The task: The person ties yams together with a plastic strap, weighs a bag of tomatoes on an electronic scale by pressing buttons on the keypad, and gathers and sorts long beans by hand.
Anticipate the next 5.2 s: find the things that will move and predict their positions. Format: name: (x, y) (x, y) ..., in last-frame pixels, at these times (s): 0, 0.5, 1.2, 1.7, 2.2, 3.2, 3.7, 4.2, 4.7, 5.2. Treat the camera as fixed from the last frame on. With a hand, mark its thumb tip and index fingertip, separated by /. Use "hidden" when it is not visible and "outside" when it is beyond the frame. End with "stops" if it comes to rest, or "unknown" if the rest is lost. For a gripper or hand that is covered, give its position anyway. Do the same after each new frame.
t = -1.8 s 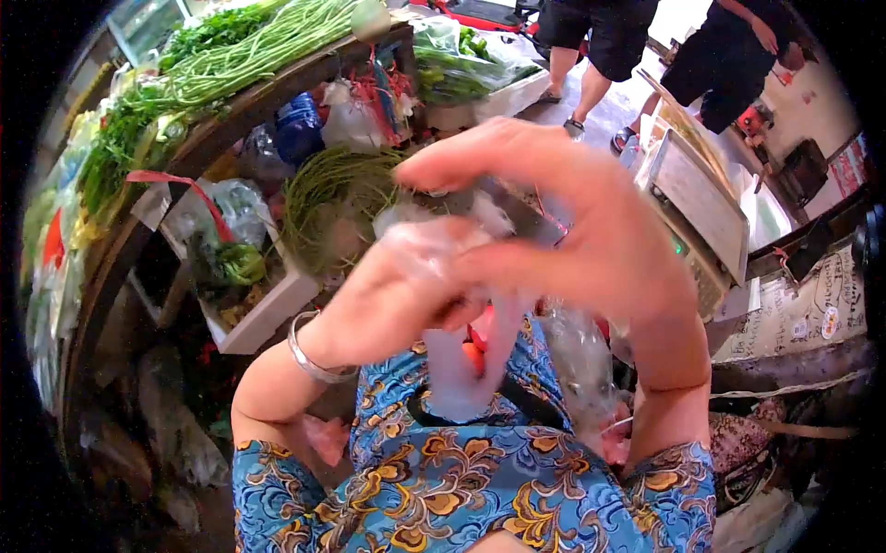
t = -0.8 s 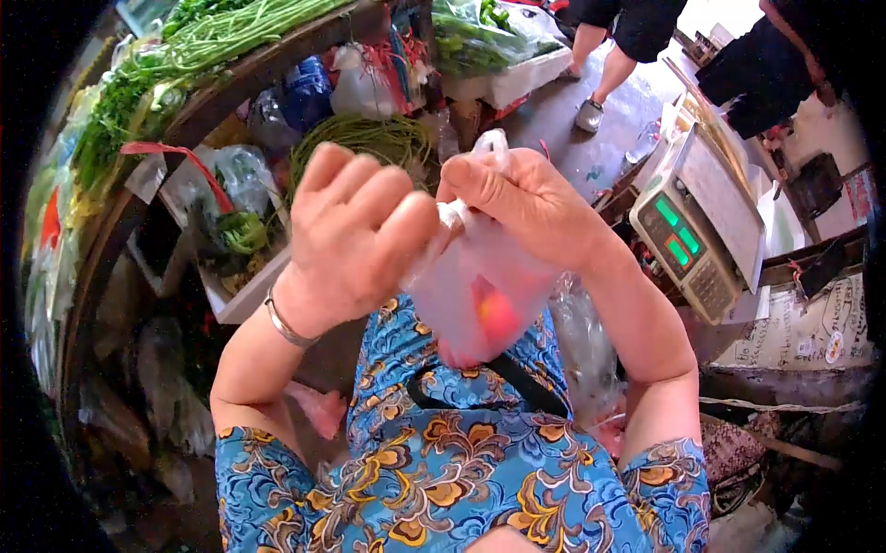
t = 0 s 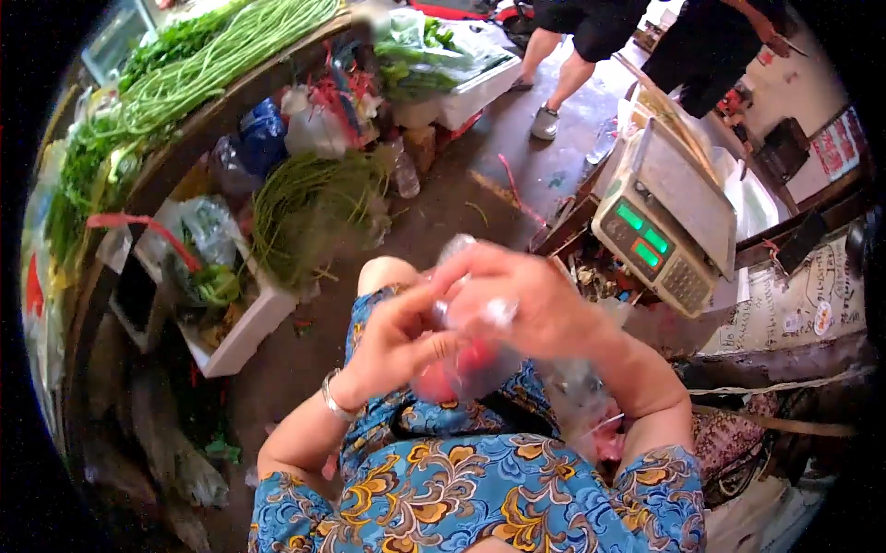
clear plastic bag of tomatoes: (468, 354) (466, 327) (450, 338) (461, 322) (485, 329) (676, 159) (684, 171) stops
left hand: (457, 333)/(460, 298) (438, 351)/(435, 350) (403, 368)/(431, 354) (412, 386)/(422, 367) (380, 358)/(385, 346) (403, 352)/(410, 344) (409, 364)/(417, 348) (428, 376)/(427, 369) (433, 362)/(433, 358) (424, 310)/(432, 303)
right hand: (461, 321)/(460, 312) (491, 342)/(498, 337) (480, 323)/(471, 288) (436, 389)/(436, 355) (530, 307)/(513, 302) (740, 141)/(737, 137) (741, 166)/(758, 162) (486, 324)/(482, 296) (472, 332)/(467, 317) (476, 332)/(471, 318)

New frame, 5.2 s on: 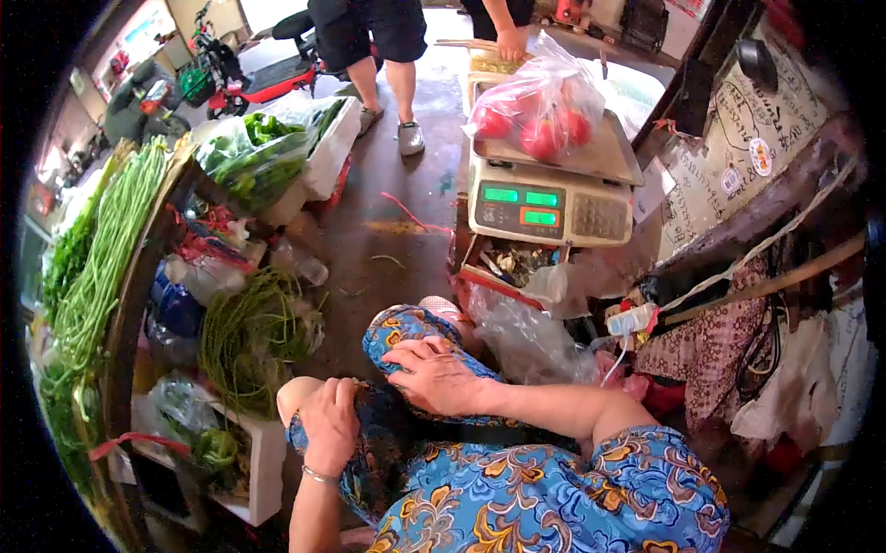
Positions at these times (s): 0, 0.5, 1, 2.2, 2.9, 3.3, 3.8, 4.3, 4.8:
left hand: (354, 400)/(357, 391) (368, 416)/(361, 404) (381, 457)/(382, 450) (390, 457)/(381, 444) (383, 460)/(376, 449) (390, 456)/(374, 450) (393, 458)/(374, 448) (391, 455)/(374, 444) (387, 450)/(372, 440)

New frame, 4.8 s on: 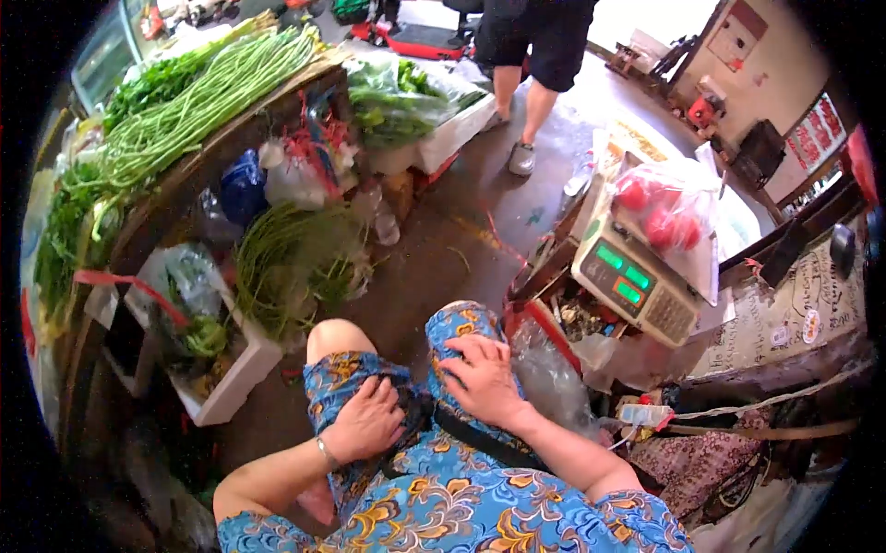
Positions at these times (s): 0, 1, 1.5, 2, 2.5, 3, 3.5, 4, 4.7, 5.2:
bunch of long green beans: (291, 241) (291, 241) (291, 241) (291, 241) (291, 241) (291, 241) (291, 241) (303, 240) (303, 272) (331, 333)
left hand: (403, 429)/(392, 413) (395, 425)/(389, 415) (402, 420)/(393, 415) (406, 421)/(394, 417) (392, 404)/(389, 389) (309, 373)/(289, 336) (269, 300)/(250, 263) (276, 246)/(269, 213) (292, 277)/(293, 259) (335, 339)/(337, 321)
right hand: (452, 379)/(448, 366) (447, 378)/(442, 364) (452, 378)/(450, 365) (454, 379)/(452, 366) (453, 379)/(451, 366) (377, 340)/(372, 326) (348, 305)/(343, 296) (376, 284)/(372, 276) (368, 295)/(365, 287) (376, 307)/(372, 297)

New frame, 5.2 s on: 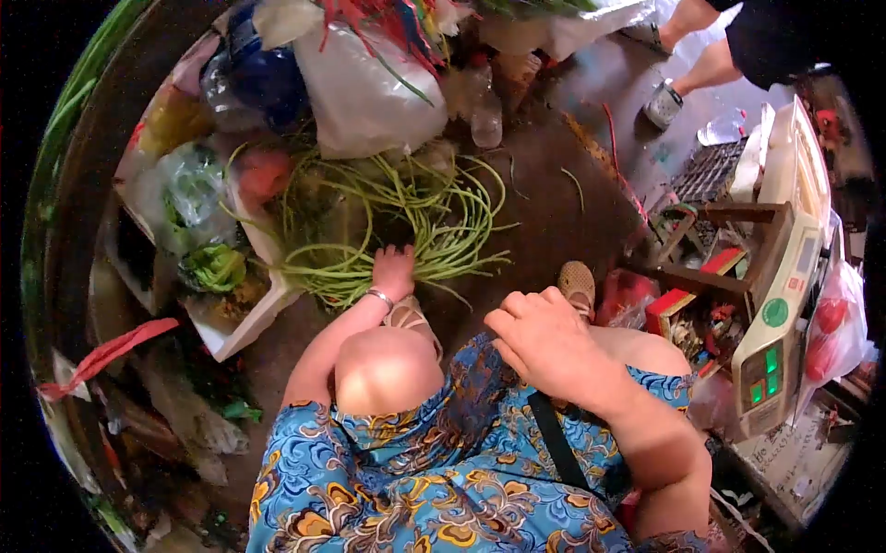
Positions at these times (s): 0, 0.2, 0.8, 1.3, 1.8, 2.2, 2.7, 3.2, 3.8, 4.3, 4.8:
bunch of long green beans: (395, 256) (400, 252) (375, 170) (395, 185) (478, 215) (504, 207) (494, 232) (486, 221) (474, 238) (517, 241) (493, 241)
left hand: (403, 278)/(408, 252) (406, 273)/(411, 249) (353, 216)/(344, 159) (432, 322)/(437, 198) (451, 362)/(476, 323) (385, 241)/(360, 197) (559, 341)/(559, 247) (578, 302)/(573, 254) (540, 262)/(532, 244) (605, 318)/(602, 286) (590, 298)/(585, 271)
right hand: (504, 344)/(500, 326) (509, 343)/(507, 330) (502, 344)/(502, 330) (475, 332)/(438, 268) (692, 238)/(643, 200) (591, 208)/(589, 189) (518, 346)/(501, 304) (517, 325)/(504, 272) (583, 295)/(558, 259) (633, 260)/(610, 263) (552, 321)/(559, 279)

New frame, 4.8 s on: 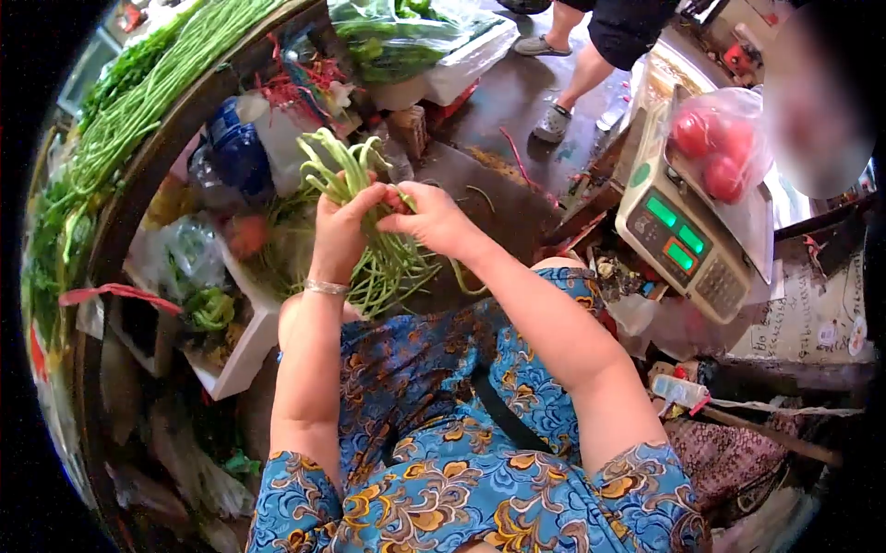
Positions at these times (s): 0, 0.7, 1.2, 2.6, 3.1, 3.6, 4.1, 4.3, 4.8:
bunch of long green beans: (371, 218) (394, 217) (386, 225) (422, 246) (418, 252) (427, 264) (429, 263) stops
left hand: (379, 185)/(376, 176) (411, 219)/(412, 201) (399, 222)/(403, 208) (394, 206)/(394, 215) (391, 209)/(390, 194) (441, 246)/(443, 234) (425, 236)/(425, 225) (421, 233)/(420, 227) (428, 235)/(426, 230)
right hand: (379, 221)/(389, 204) (437, 135)/(422, 152) (497, 108)/(484, 123) (497, 113)/(483, 130) (459, 135)/(459, 153) (634, 107)/(626, 91) unknown

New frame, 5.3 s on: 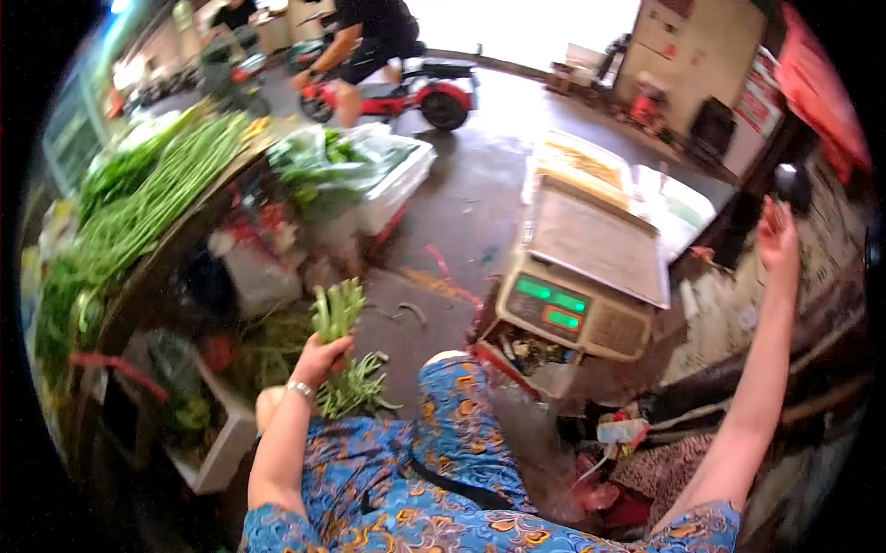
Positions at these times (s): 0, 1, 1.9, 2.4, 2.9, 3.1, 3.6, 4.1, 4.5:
bunch of long green beans: (341, 348) (317, 316) (313, 320) (333, 309) (334, 309) (329, 325) (346, 316) (350, 311) (330, 311)
left hand: (350, 337)/(350, 333) (334, 322)/(331, 322) (312, 314)/(316, 312) (320, 320)/(331, 320) (317, 316)/(329, 316) (316, 316)/(323, 316) (339, 335)/(340, 330) (338, 342)/(339, 339) (291, 314)/(293, 323)
right hand: (781, 202)/(769, 195) (317, 286)/(321, 288) (341, 272)/(342, 278) (364, 233)/(361, 229) (391, 216)/(382, 220) (390, 218)/(385, 226) (354, 247)/(354, 252) (368, 230)/(360, 238) (433, 209)/(425, 216)

